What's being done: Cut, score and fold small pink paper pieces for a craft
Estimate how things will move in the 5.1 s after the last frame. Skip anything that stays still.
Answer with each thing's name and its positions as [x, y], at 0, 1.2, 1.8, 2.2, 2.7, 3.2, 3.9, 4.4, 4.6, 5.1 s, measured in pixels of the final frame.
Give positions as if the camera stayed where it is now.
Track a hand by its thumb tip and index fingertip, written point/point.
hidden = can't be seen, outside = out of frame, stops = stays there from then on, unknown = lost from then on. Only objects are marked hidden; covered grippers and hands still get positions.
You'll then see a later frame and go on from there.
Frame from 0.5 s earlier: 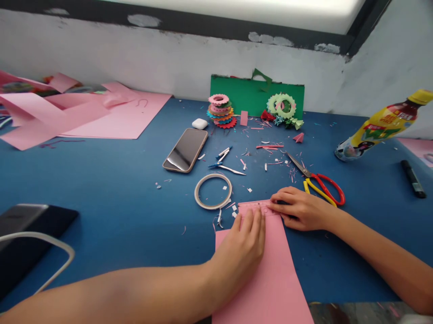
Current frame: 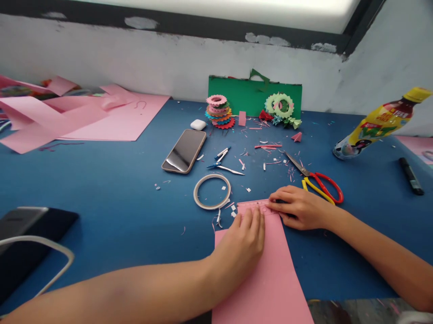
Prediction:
notched pink paper sheet: [265, 272] [265, 272] [265, 272] [265, 272] [265, 272] [265, 272] [265, 272] [265, 272] [265, 272] [257, 259]
blue and white drawing compass: [222, 161] [223, 164] [256, 175] [256, 176] [255, 177] [256, 178] [254, 181] [255, 179] [258, 171] [304, 210]
left hand: [255, 234]/[266, 214] [258, 233]/[264, 214] [260, 237]/[266, 215] [259, 236]/[266, 214] [258, 237]/[265, 214] [258, 235]/[265, 214] [257, 237]/[264, 215] [257, 234]/[265, 214] [257, 234]/[265, 214] [251, 213]/[248, 208]
right hand: [281, 215]/[267, 208] [238, 170]/[240, 171] [258, 197]/[256, 199] [259, 196]/[256, 199] [259, 196]/[256, 199] [259, 197]/[257, 201] [258, 199]/[256, 202] [258, 197]/[257, 200] [260, 193]/[258, 195] [281, 222]/[282, 202]

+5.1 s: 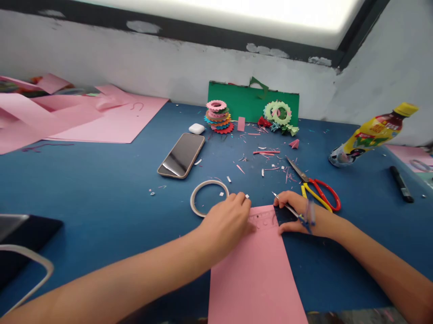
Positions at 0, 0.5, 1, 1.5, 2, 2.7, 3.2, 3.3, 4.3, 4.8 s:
notched pink paper sheet: [254, 270] [261, 277] [261, 289] [267, 209] [270, 225] [263, 226] stops
clear plastic ruler: [267, 220] [271, 225] [283, 203] [278, 210] [267, 220] [258, 220] stops
blue and white drawing compass: [303, 218] [302, 244] [312, 232] [306, 237] [292, 242] [277, 247] [284, 248] stops
left hand: [249, 221]/[245, 215] [244, 215]/[244, 217] [254, 253]/[251, 233] [238, 200]/[236, 186] [237, 218]/[241, 199] [241, 246]/[249, 231] stops
right hand: [279, 229]/[280, 209] [287, 236]/[293, 223] [294, 217]/[310, 209] [288, 222]/[301, 214] [278, 229]/[285, 221] [261, 230]/[270, 225] [270, 227]/[275, 228] stops

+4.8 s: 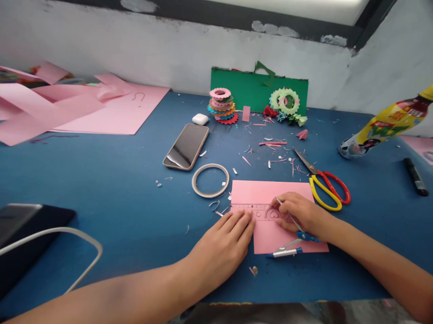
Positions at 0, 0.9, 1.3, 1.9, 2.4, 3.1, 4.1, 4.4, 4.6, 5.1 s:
blue and white drawing compass: [294, 239] [253, 175] [250, 180] [247, 189] [254, 178] [307, 192] [258, 187] [258, 193] [258, 195] [258, 197]
left hand: [248, 239]/[258, 221] [249, 239]/[259, 222] [248, 239]/[258, 222] [248, 239]/[258, 221] [250, 241]/[258, 222] [251, 240]/[258, 221] [256, 246]/[256, 220] [256, 245]/[256, 219] [256, 245]/[256, 221] [256, 241]/[254, 222]
right hand: [281, 217]/[284, 218] [247, 193]/[249, 203] [246, 195]/[253, 207] [245, 199]/[250, 210] [248, 194]/[250, 205] [286, 169]/[268, 186] [236, 192]/[237, 203] [233, 198]/[235, 205] [232, 201]/[236, 207] [236, 202]/[238, 209]

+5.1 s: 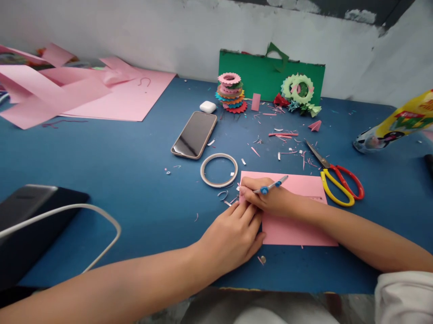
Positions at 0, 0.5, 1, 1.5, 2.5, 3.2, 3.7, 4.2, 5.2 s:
notched pink paper sheet: [285, 219] [285, 219] [285, 219] [285, 219] [270, 207] [258, 171] [257, 175] stops
clear plastic ruler: [279, 205] [277, 205] [276, 206] [281, 210] [280, 221] [282, 206] [283, 207] [285, 204] [290, 206]
blue and white drawing compass: [268, 188] [280, 187] [290, 186] [326, 199] [344, 224] [350, 218] [351, 219] [358, 211] hidden
left hand: [265, 232]/[263, 213] [264, 233]/[264, 209] [264, 234]/[266, 207] [262, 234]/[268, 217] [251, 190]/[240, 190] [242, 197]/[238, 185] unknown
right hand: [244, 192]/[247, 199] [250, 190]/[261, 197] [261, 189]/[270, 198] [292, 199]/[282, 201] [310, 222]/[311, 217] [313, 215]/[315, 209] [312, 214]/[313, 208] [314, 214]/[317, 206] unknown

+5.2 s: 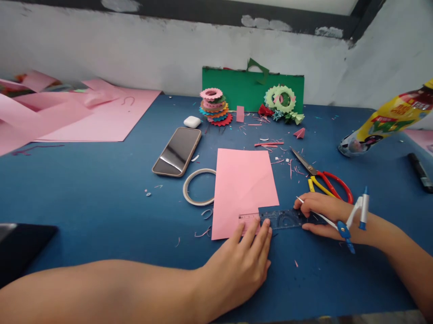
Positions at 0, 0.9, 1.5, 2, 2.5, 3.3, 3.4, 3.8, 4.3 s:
notched pink paper sheet: [244, 189] [244, 189] [244, 189] [244, 189] [244, 189] [244, 189] [244, 189] [243, 190] [248, 199]
clear plastic ruler: [277, 221] [279, 220] [275, 220] [276, 222] [274, 221] [272, 219] [273, 219] [280, 237] [286, 258]
blue and white drawing compass: hidden [358, 214] [272, 199] [271, 206] [284, 207] [308, 204] [307, 202] [303, 218] [293, 229]
left hand: [270, 261]/[274, 231] [272, 257]/[275, 230] [269, 255]/[272, 229] [263, 250]/[271, 230] [265, 250]/[272, 228] [267, 253]/[273, 229] [268, 255]/[273, 231] [269, 284]/[278, 257] [271, 299]/[281, 270]

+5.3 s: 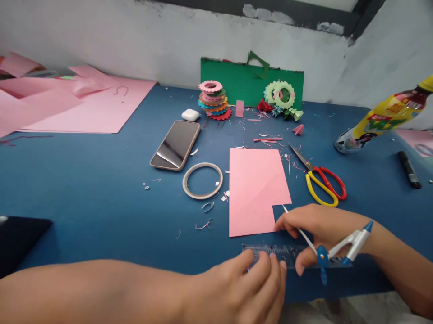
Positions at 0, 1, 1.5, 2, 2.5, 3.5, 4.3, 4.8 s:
clear plastic ruler: [288, 257] [272, 220] stops
blue and white drawing compass: [332, 250] [317, 241] [316, 240] [316, 239] [315, 240] [273, 206] [288, 209] [302, 204]
left hand: [273, 293]/[286, 266] [254, 249]/[265, 230] [255, 249]/[266, 229] [255, 249]/[266, 229] [255, 249]/[266, 229] [259, 250]/[266, 227] [259, 252]/[266, 229] [259, 255]/[267, 231]
right hand: [300, 272]/[290, 238] [288, 226]/[283, 221] [288, 226]/[280, 220] [287, 227]/[280, 219] [287, 227]/[280, 220] [249, 212]/[245, 212] [262, 212]/[263, 213] [270, 203]/[269, 206]

